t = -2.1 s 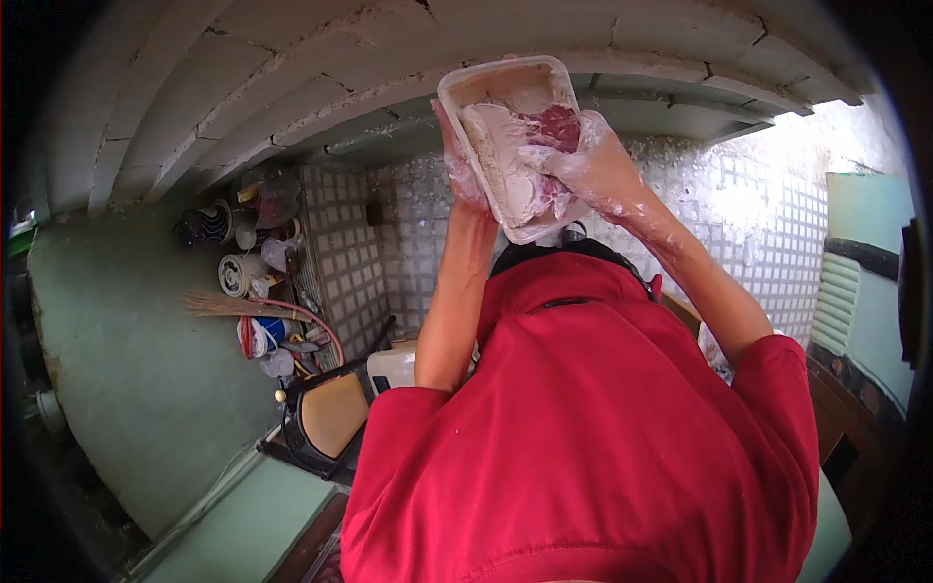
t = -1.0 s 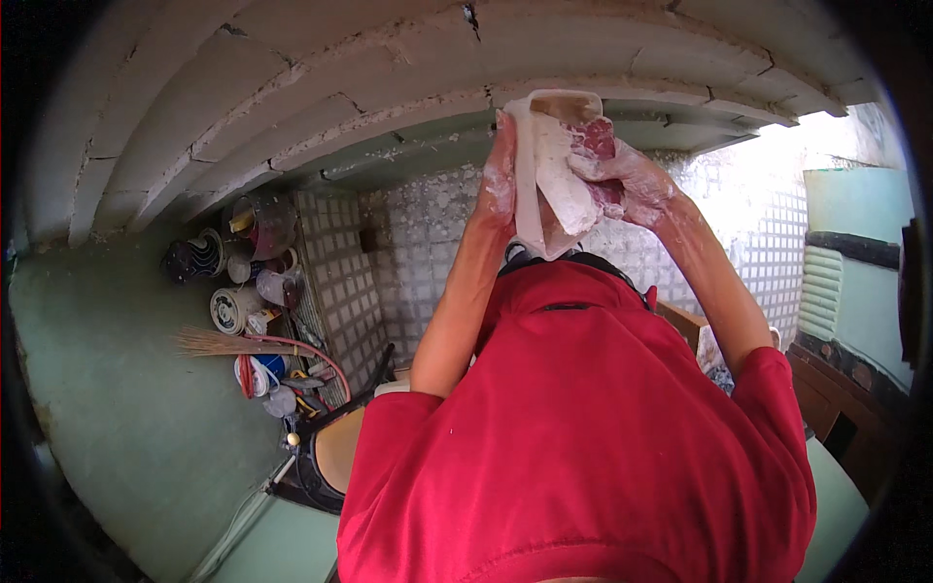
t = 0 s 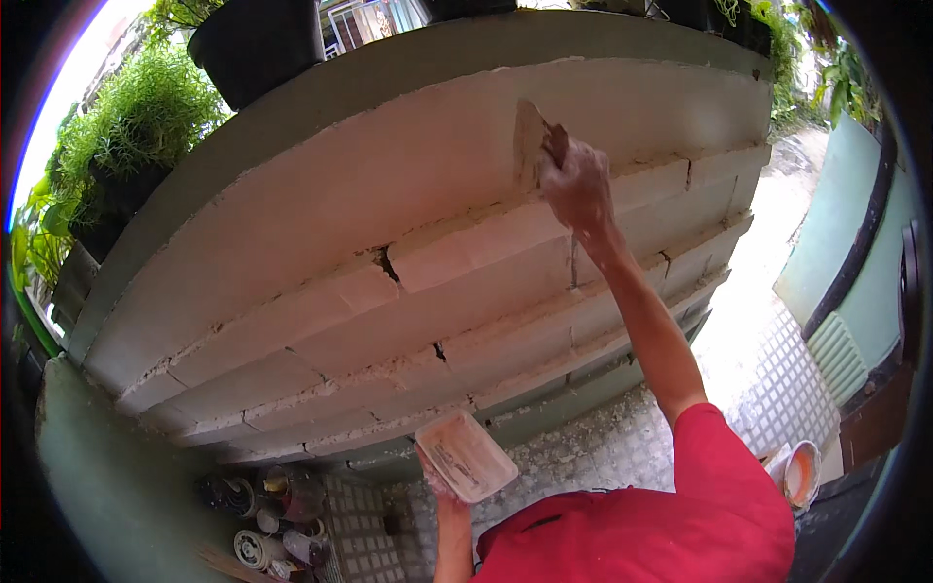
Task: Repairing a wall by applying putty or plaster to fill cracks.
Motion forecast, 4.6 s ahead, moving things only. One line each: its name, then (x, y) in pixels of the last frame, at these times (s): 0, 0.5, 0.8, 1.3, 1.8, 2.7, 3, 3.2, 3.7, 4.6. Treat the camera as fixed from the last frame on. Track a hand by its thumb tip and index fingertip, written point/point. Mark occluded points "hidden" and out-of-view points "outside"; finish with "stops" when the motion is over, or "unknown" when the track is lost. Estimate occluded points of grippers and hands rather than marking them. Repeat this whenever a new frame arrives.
white plastic putty tub: (466, 455) (446, 480) (442, 479) (448, 486) (443, 496) (439, 509) hidden hidden hidden (438, 525)
red-handled putty scraper: (536, 143) (501, 103) (474, 108) (420, 156) (544, 118) (438, 147) (480, 103) (480, 120) (501, 193) (435, 170)
left hand: (418, 453)/(445, 432) (399, 475)/(422, 453) (395, 478)/(416, 456) (401, 482)/(422, 461) (397, 494)/(420, 472) (393, 508)/(414, 485) unknown
right hand: (545, 151)/(546, 156) (480, 140)/(482, 124) (452, 150)/(453, 128) (434, 188)/(430, 176) (545, 121)/(539, 115) (461, 163)/(450, 148) (493, 114)/(480, 98) (489, 139)/(469, 116) (511, 196)/(501, 191) (428, 208)/(439, 194)

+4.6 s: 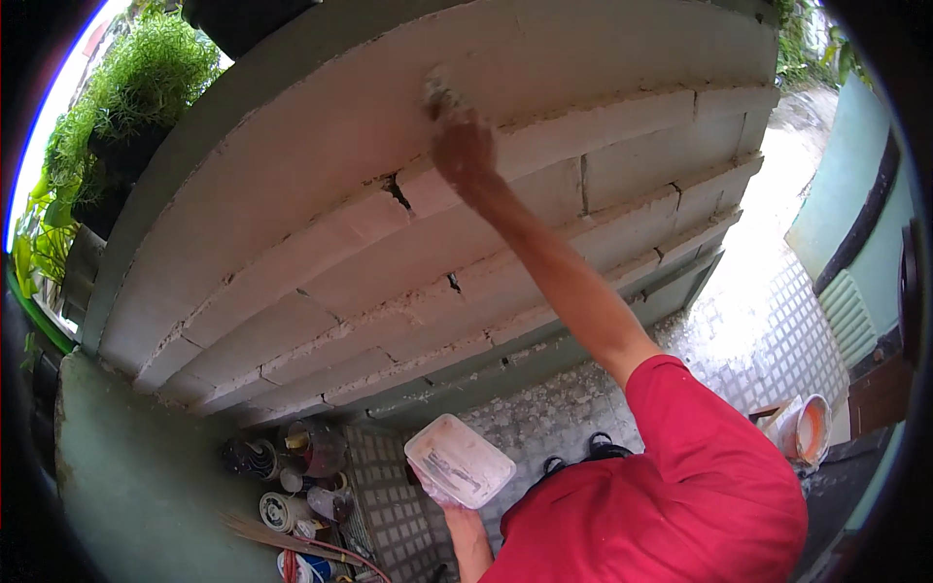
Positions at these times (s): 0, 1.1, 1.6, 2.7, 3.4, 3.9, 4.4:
white plastic putty tub: (459, 461) hidden (454, 443) hidden hidden (460, 446) (478, 454)
red-handled putty scraper: (440, 96) (483, 51) (486, 36) (424, 109) (380, 123) (361, 124) (514, 40)
right hand: (436, 133)/(446, 120) (487, 63)/(481, 44) (495, 49)/(489, 38) (434, 127)/(425, 114) (401, 138)/(375, 119) (377, 142)/(372, 136) (504, 41)/(503, 52)

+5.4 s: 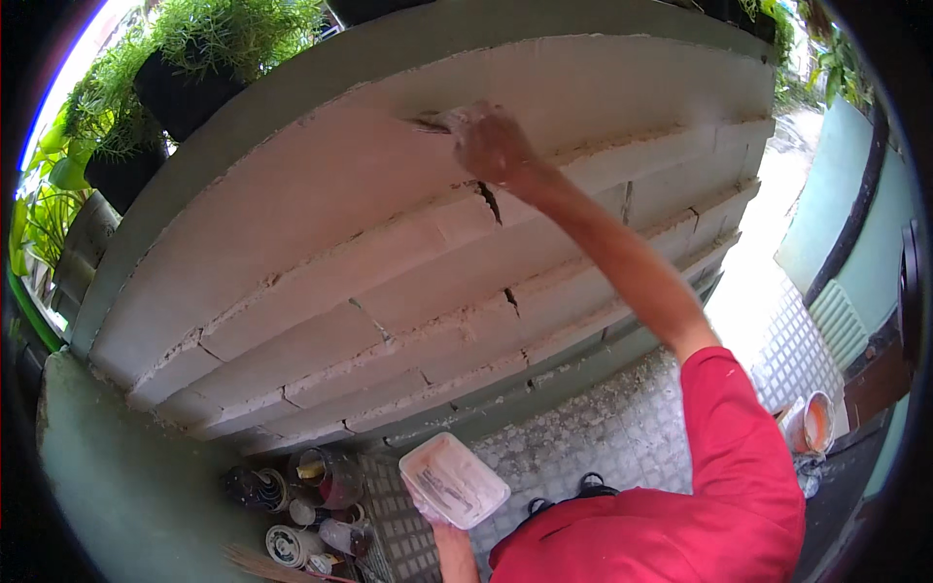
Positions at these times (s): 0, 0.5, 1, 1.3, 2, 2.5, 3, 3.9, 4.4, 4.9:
white plastic putty tub: (455, 480) (471, 476) (473, 475) (454, 478) (449, 487) (445, 493) (452, 499) (453, 487) (444, 475) (444, 490)
red-handled putty scraper: (433, 124) (499, 152) (502, 111) (405, 143) (513, 82) (378, 129) (432, 142) (534, 119) (457, 135) (528, 143)
left hand: (406, 482)/(426, 457) (422, 473)/(447, 448) (424, 473)/(445, 448) (405, 478)/(426, 452) unknown
right hand: (459, 133)/(444, 113) (510, 164)/(488, 146) (500, 147)/(505, 116) (414, 166)/(419, 132) (516, 95)/(513, 82) (401, 159)/(394, 143) (448, 171)/(442, 164) (533, 141)/(540, 141) (458, 178)/(458, 172) (519, 147)/(519, 137)

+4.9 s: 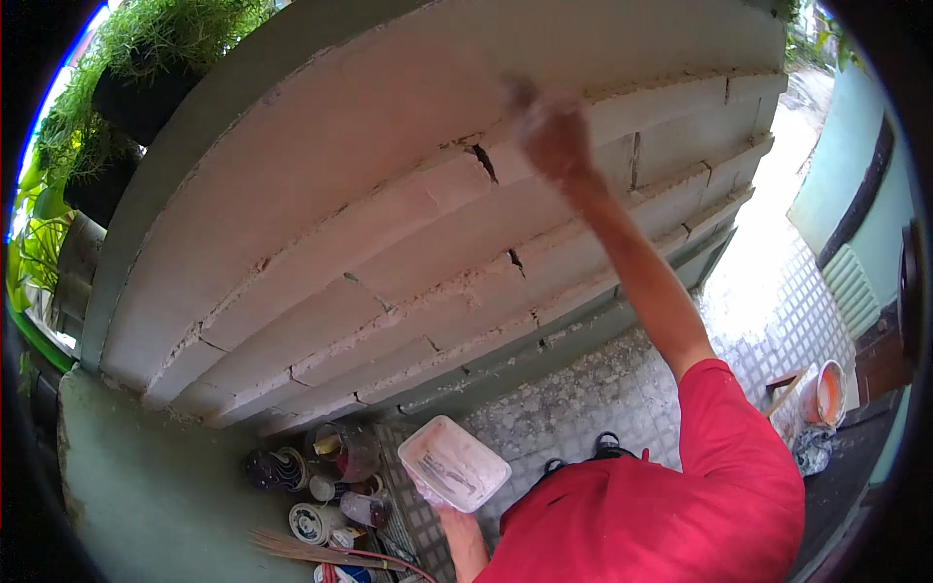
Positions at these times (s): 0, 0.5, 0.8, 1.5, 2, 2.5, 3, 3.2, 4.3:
white plastic putty tub: (455, 463) (450, 458) (442, 456) (437, 466) (436, 476) (434, 480) (459, 493) (469, 494) (400, 496)
red-handled putty scraper: (520, 95) (479, 83) (374, 136) (350, 97) (500, 33) (332, 116) (426, 120) (422, 102) (313, 129)
left hand: (408, 467)/(429, 438) (403, 463)/(422, 434) (397, 461)/(413, 432) (389, 474)/(407, 442) (390, 485)/(404, 454) (389, 489)/(407, 457) (415, 505)/(429, 471) (424, 509)/(437, 476) (355, 497)/(373, 473)
right hand: (510, 99)/(510, 89) (491, 117)/(482, 92) (393, 169)/(395, 159) (364, 136)/(367, 115) (494, 45)/(496, 32) (355, 143)/(350, 139) (433, 106)/(431, 116) (424, 123)/(422, 114) (325, 137)/(293, 120)

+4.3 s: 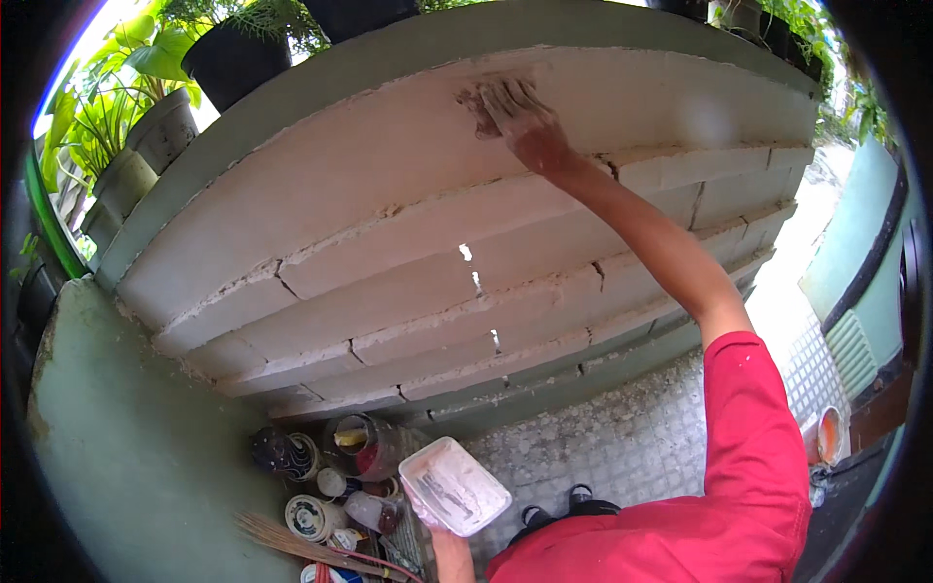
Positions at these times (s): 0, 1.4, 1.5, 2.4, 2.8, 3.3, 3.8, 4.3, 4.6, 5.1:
white plastic putty tub: (455, 485) (449, 485) (448, 481) (438, 488) (433, 495) (431, 510) (424, 508) (431, 511) (438, 499) (452, 492)
red-handled putty scraper: (494, 105) (574, 97) (604, 89) (547, 90) (459, 98) (523, 105) (446, 113) (478, 149) (573, 172) (529, 166)
left hand: (405, 483)/(429, 458) (398, 478)/(428, 453) (399, 475)/(428, 451) (390, 489)/(415, 461) (385, 497)/(411, 470) (387, 514)/(408, 485) (377, 517)/(399, 486) (388, 518)/(405, 487) (395, 499)/(417, 470) (411, 490)/(431, 462)
right hand: (500, 116)/(481, 91) (568, 105)/(574, 101) (599, 92)/(599, 96) (546, 99)/(549, 90) (448, 130)/(464, 109) (515, 120)/(520, 111) (441, 129)/(452, 129) (479, 153)/(477, 150) (598, 156)/(587, 159) (539, 143)/(521, 151)

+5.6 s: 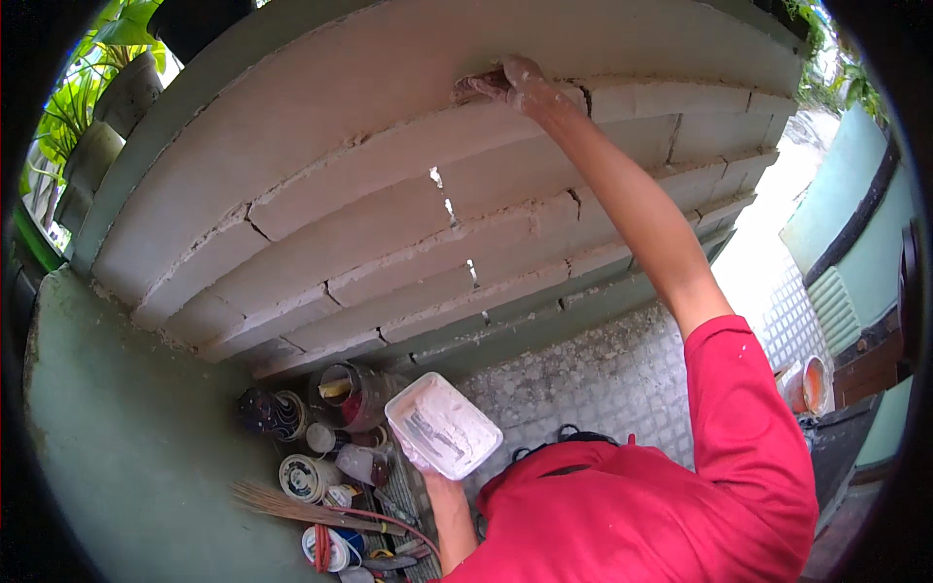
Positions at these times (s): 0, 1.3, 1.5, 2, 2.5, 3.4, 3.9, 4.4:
white plastic putty tub: (443, 426) (439, 446) (438, 448) (435, 428) (418, 428) stops
red-handled putty scraper: (481, 86) (492, 48) (491, 24) (561, 52) (489, 59) (413, 60) (503, 22) (536, 36)
left hand: (398, 429)/(422, 395) (397, 459)/(411, 423) (396, 462)/(409, 425) (392, 430)/(411, 398) (374, 430)/(393, 401) stops
right hand: (494, 59)/(480, 65) (497, 23)/(485, 25) outside/(484, 4) (557, 57)/(564, 52) (484, 81)/(491, 72) (414, 76)/(422, 77) (493, 33)/(511, 29) (528, 45)/(531, 43)

